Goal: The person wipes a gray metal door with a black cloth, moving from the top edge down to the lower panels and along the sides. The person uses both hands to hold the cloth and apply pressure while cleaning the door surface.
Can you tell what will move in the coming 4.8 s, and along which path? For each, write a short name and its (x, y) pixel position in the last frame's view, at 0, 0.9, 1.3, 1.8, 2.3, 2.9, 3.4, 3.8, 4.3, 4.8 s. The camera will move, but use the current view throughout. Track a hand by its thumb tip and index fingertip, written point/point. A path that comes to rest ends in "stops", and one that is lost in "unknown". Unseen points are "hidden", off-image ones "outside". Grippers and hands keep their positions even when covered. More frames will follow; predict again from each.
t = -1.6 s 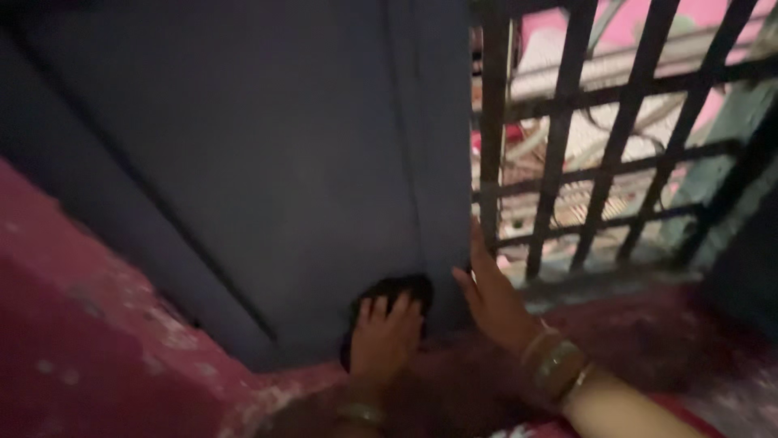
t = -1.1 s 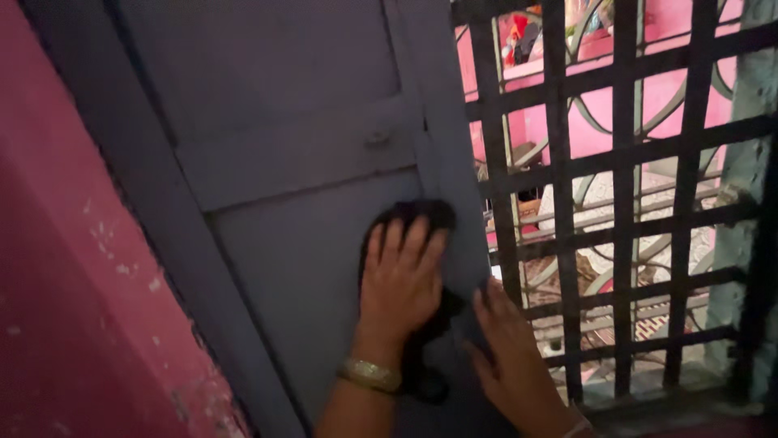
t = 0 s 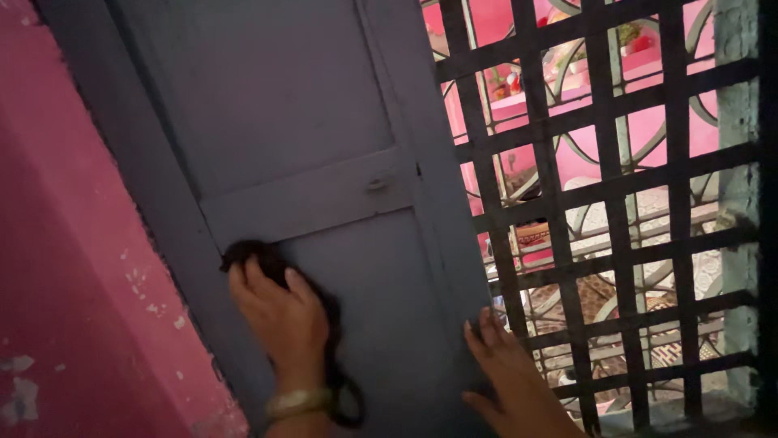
black cloth: (298, 310) (434, 244) (452, 285) (394, 293) (441, 299) (446, 377) (392, 302) (317, 330) (271, 359) (307, 352)
left hand: (288, 269)/(242, 258) (455, 225)/(433, 172) (453, 276)/(458, 233) (398, 261)/(413, 222) (416, 226)/(422, 197) (435, 345)/(440, 317) (410, 235)/(416, 216) (312, 269)/(322, 238) (243, 293)/(254, 255) (258, 293)/(233, 266)
right hand: (466, 397)/(465, 323) (468, 395)/(468, 321) (469, 400)/(466, 329) (467, 403)/(462, 328) (461, 397)/(464, 330) (472, 404)/(471, 317) (472, 401)/(466, 315) (466, 400)/(457, 321) (463, 405)/(458, 327) (460, 414)/(453, 335)

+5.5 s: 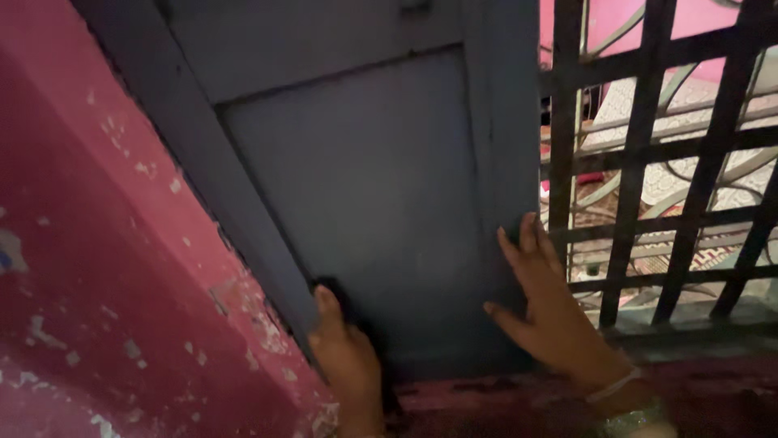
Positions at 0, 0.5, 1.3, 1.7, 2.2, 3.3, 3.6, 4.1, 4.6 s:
black cloth: (359, 341) (386, 407) (375, 353) (318, 219) (295, 225) (295, 245) (279, 224) (352, 342) (317, 268)
left hand: (335, 316)/(327, 297) (365, 371)/(361, 346) (331, 348)/(340, 335) (335, 344)/(344, 337) (330, 347)/(337, 340) (319, 355)/(322, 349) (313, 355)/(315, 349) (315, 348)/(300, 328) (332, 325)/(300, 309)
right hand: (486, 309)/(500, 231) (427, 377)/(427, 303) (395, 321)/(397, 302) (293, 179)/(283, 152) (275, 231)/(294, 198) (256, 217)/(277, 171) (230, 199)/(258, 148) (338, 340)/(345, 309) (276, 230)/(291, 179)

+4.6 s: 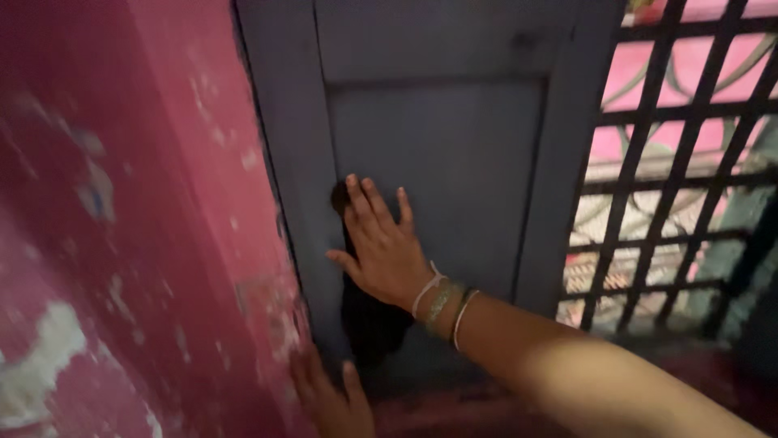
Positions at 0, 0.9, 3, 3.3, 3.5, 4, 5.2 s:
black cloth: (368, 292) (413, 215) (539, 195) (547, 223) (536, 207) (523, 309) (485, 279)
left hand: (347, 363)/(309, 348) (366, 293)/(349, 275) unknown
right hand: (332, 253)/(349, 208) (390, 145)/(372, 106) (543, 116)/(551, 99) (545, 139)/(560, 131) (537, 134)/(554, 115) (520, 278)/(524, 272) (447, 186)/(464, 198)

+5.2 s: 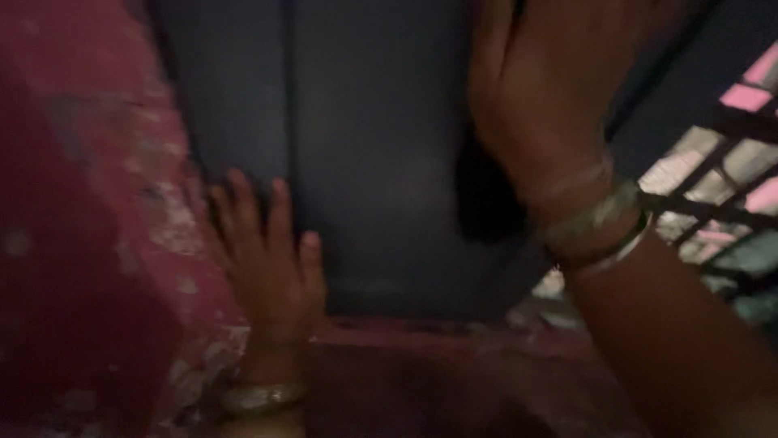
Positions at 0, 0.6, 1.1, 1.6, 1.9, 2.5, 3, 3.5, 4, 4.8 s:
black cloth: (486, 189) (354, 291) (408, 79) (320, 261) (411, 300) (491, 310) (337, 252) (379, 282) (398, 322) (369, 267)
left hand: (313, 232)/(277, 182) (283, 247)/(251, 197) (275, 241)/(253, 196) (264, 245)/(248, 207) (388, 260)/(379, 260) (437, 282)/(434, 254) (373, 155)/(367, 148) (349, 237)/(367, 235) (374, 275)/(377, 264) (338, 225)/(344, 212)
right hand: (489, 2)/(508, 41) (336, 288)/(333, 252) outside (322, 254)/(328, 234) (452, 305)/(444, 261) (562, 325)/(552, 310) (506, 282)/(566, 220) (510, 274)/(551, 221) (507, 272)/(557, 218) (503, 273)/(560, 218)

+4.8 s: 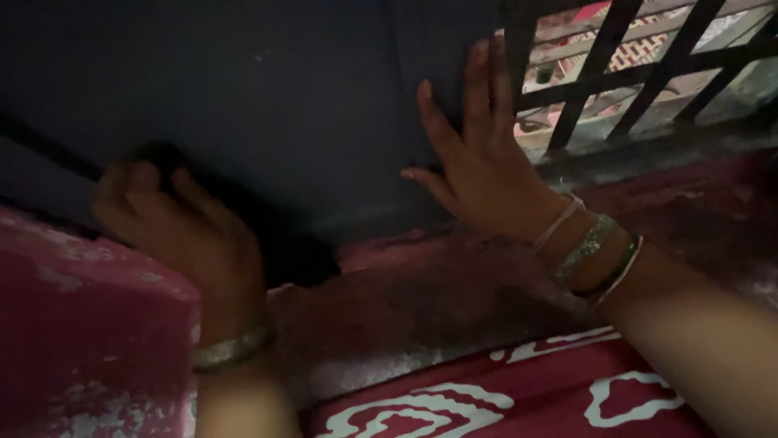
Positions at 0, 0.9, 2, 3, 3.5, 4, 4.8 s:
black cloth: (249, 225) (270, 223) (288, 253) (260, 248) (314, 188) (392, 101) (404, 246)
left hand: (193, 197)/(181, 183) (284, 177)/(223, 157) (322, 228)/(265, 215) (264, 197)/(207, 174) unknown
right hand: (410, 176)/(423, 92) (412, 174)/(440, 81) (421, 172)/(445, 82) (411, 178)/(422, 83) (408, 191)/(429, 85) (444, 183)/(469, 62) (439, 150)/(481, 39)

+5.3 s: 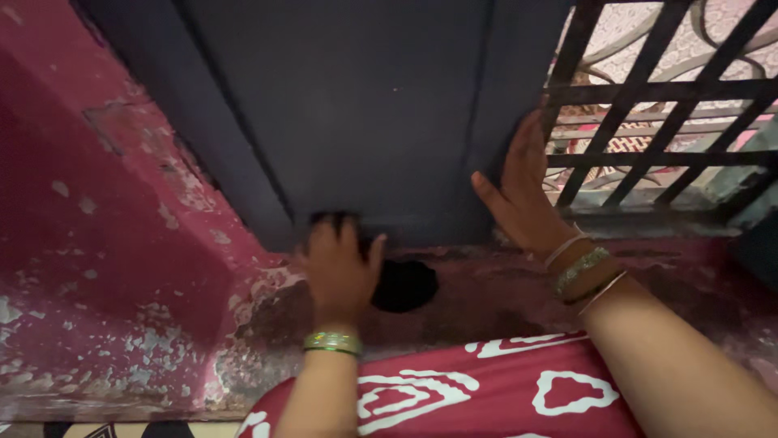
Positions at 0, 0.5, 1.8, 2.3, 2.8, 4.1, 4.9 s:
black cloth: (379, 268) (415, 258) (399, 261) (411, 248) (389, 265) (420, 247) (427, 245)
left hand: (380, 237)/(347, 217) (434, 247)/(423, 218) (386, 227)/(372, 215) (470, 229)/(446, 207) (379, 215)/(358, 213) (457, 222)/(430, 205) (484, 222)/(468, 201)
right hand: (477, 179)/(531, 119) (463, 174)/(539, 113) (490, 161)/(506, 160) unknown

